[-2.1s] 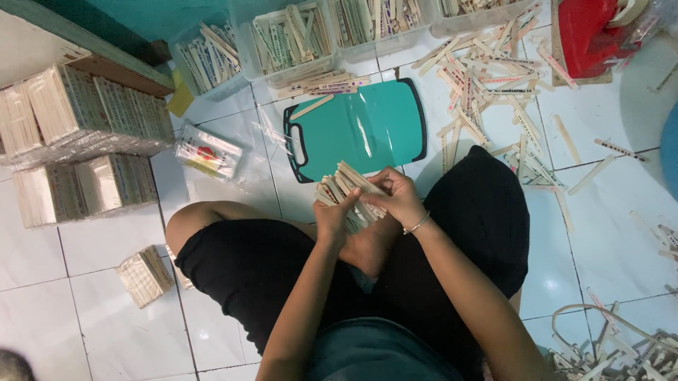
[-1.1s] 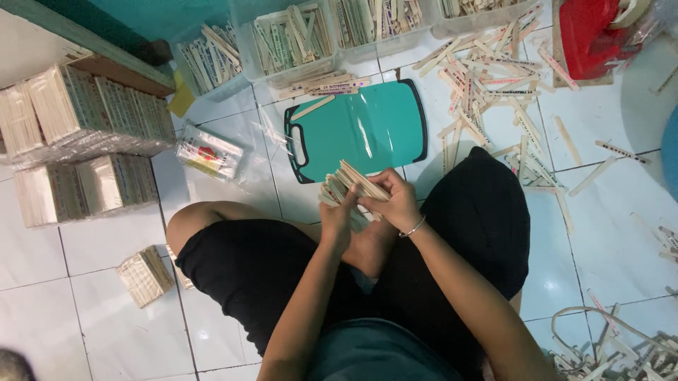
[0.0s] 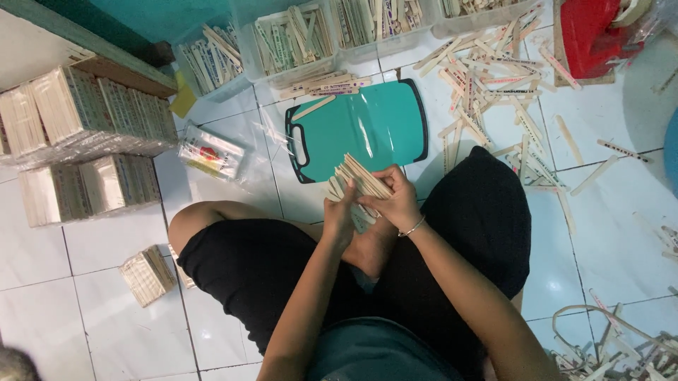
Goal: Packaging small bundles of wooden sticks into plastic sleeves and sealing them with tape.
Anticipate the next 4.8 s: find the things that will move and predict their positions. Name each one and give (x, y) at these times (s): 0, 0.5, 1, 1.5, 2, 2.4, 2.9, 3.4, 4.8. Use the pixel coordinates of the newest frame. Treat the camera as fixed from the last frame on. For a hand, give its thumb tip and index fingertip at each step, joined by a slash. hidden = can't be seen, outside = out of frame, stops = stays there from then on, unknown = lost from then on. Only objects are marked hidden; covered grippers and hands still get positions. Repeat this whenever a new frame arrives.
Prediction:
bundle of wooden sticks: (359, 186) (362, 183) (368, 178) (363, 182) (368, 176) (364, 181) (414, 137) (453, 107) (410, 121)
left hand: (358, 165)/(349, 176) (367, 177)/(358, 170) (364, 183)/(360, 186) (365, 184)/(362, 185) (365, 185)/(360, 180) (357, 179)/(357, 176) (402, 144)/(398, 143) (428, 126)/(420, 117) (402, 132)/(395, 123)
right hand: (354, 199)/(371, 175) (360, 195)/(377, 170) (364, 191)/(385, 166) (363, 196)/(378, 170) (364, 194)/(385, 166) (359, 202)/(381, 169) (402, 156)/(433, 132) (435, 124)/(476, 106) (403, 145)/(432, 116)

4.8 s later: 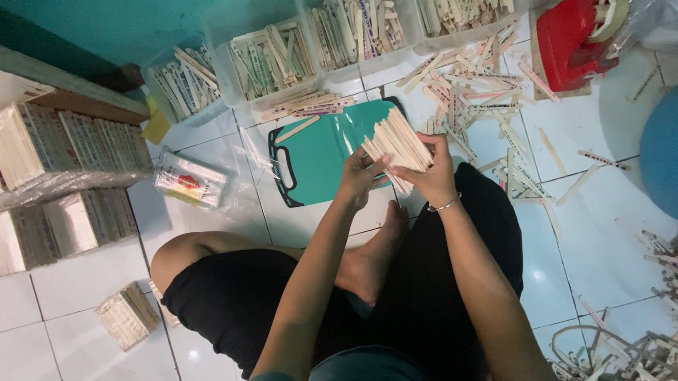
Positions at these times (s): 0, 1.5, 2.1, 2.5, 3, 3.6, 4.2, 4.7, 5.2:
bundle of wooden sticks: (398, 145) (351, 155) (376, 142) (375, 140) (369, 144) (354, 173) (346, 168) (343, 162) (339, 169)
clear plastic sleeve: (351, 132) (351, 132) (336, 157) (318, 160) (319, 164) (316, 163) (306, 161) (316, 163) (333, 169)
left hand: (390, 156)/(382, 145) (342, 183)/(338, 168) (328, 198)/(332, 196) (328, 195)/(330, 191) (316, 177)/(319, 172) (327, 173)/(324, 170) (323, 183)/(328, 171) (331, 179)/(330, 159) (332, 189)/(329, 152)
right hand: (392, 170)/(420, 140) (363, 175)/(355, 141) (377, 166)/(386, 130) (377, 166)/(380, 130) (371, 169)/(371, 134) (363, 192)/(352, 159) (353, 189)/(347, 155) (352, 184)/(345, 152) (345, 186)/(342, 153)

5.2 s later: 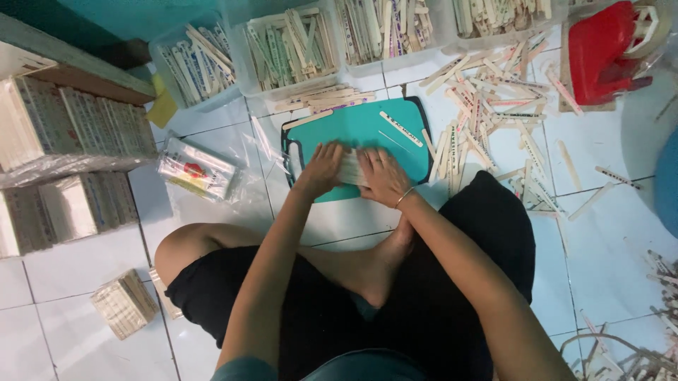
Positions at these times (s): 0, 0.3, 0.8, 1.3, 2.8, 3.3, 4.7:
clear plastic sleeve: (344, 166) (356, 159) (347, 161) (349, 158) stops
left hand: (342, 186)/(343, 149) (358, 183)/(352, 150) (370, 180)/(363, 143) (368, 181)/(357, 145) (368, 173)/(364, 145) (368, 176)/(369, 153) (364, 174)/(358, 146)
right hand: (357, 185)/(357, 152) (369, 168)/(375, 147) (374, 165)/(374, 162) (370, 158)/(374, 149) (387, 153)/(387, 143) (404, 156)/(400, 155) (592, 14)/outside

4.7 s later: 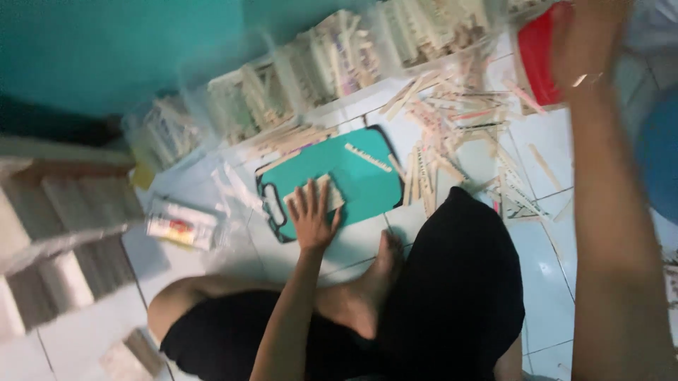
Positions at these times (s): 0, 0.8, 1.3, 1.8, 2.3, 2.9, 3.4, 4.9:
bundle of wooden sticks: (315, 199) (304, 212) (305, 209) stops
clear plastic sleeve: (320, 197) (310, 209) (311, 206) (309, 204) (307, 204) (308, 208) (313, 210) (310, 203)
wooden stick with purple print: hidden (303, 134) (325, 163) (332, 165) (332, 165) (359, 175) (357, 196) hidden
wooden stick with pink print: hidden (307, 127) (339, 162) (366, 180) (327, 205) hidden hidden hidden
left hand: (340, 209)/(328, 184) (329, 223)/(318, 195) (329, 220)/(319, 191) (324, 218)/(310, 189) (327, 217)/(310, 188) (331, 220)/(308, 190) (334, 223)/(312, 190) (308, 213)/(299, 193)
right hand: (528, 27)/outside (333, 137)/(332, 132) (358, 167)/(353, 161) (389, 174)/(381, 172) (340, 212)/(334, 203) (375, 175)/(366, 170) (366, 197)/(364, 193) (329, 200)/(333, 187)

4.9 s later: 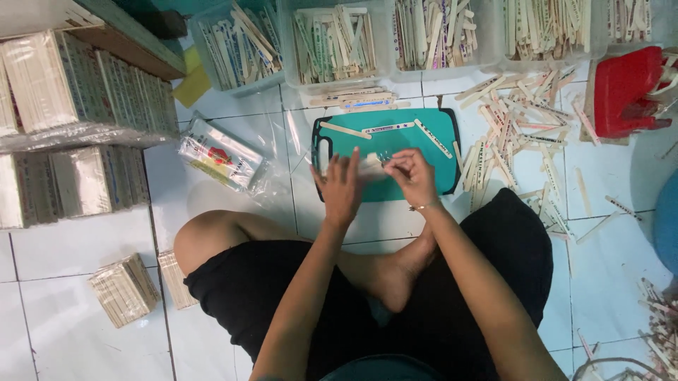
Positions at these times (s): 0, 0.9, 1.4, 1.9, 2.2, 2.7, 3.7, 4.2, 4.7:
plain wooden stick: (345, 130) (345, 130) (340, 130) (379, 135) stops
wooden stick with black print: (433, 138) (433, 138) (433, 138) (433, 138) (433, 138) (433, 138) (437, 161) (414, 186) (407, 191)
wooden stick with blue print: (388, 128) (388, 128) (389, 141) (340, 124) stops
left hand: (360, 176)/(360, 154) (369, 177)/(369, 153) (371, 181)/(374, 160) (370, 179)/(375, 156) (371, 178)/(375, 155) (370, 177)/(375, 154) (373, 180)/(367, 153) (378, 182)/(370, 154) (379, 186)/(371, 154)
right hand: (386, 169)/(394, 157) (388, 169)/(394, 142) (358, 134)/(355, 134) (371, 112)/(367, 111) (371, 110)/(372, 109) (382, 112)/(381, 111) (443, 162)/(433, 158) (403, 182)/(401, 180) (397, 181)/(402, 183)

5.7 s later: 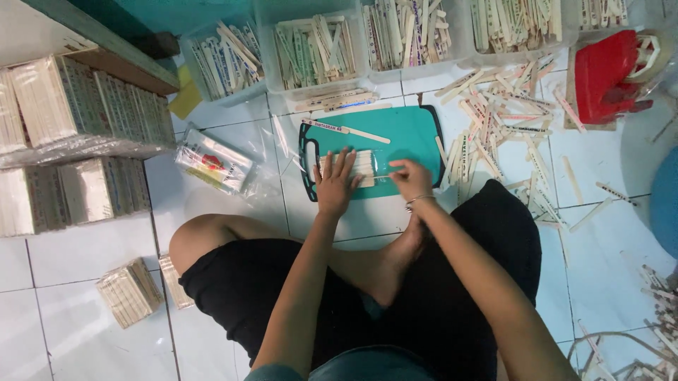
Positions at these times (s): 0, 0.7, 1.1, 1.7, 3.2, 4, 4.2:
bundle of wooden sticks: (349, 169) (406, 196) (412, 205) (407, 194) (413, 190) stops
clear plastic sleeve: (355, 168) (406, 195) (412, 202) (408, 189) (415, 188) stops
left hand: (361, 176)/(355, 151) (399, 196)/(398, 190) (398, 204)/(400, 198) (394, 188)/(391, 184) (410, 192)/(402, 188) (414, 195)/(405, 192) (413, 194)/(405, 192)
right hand: (391, 176)/(388, 166) (424, 193)/(421, 187) (422, 208)/(422, 202) (425, 187)/(433, 180) outside (629, 117)/(622, 116) (622, 118)/(618, 108)

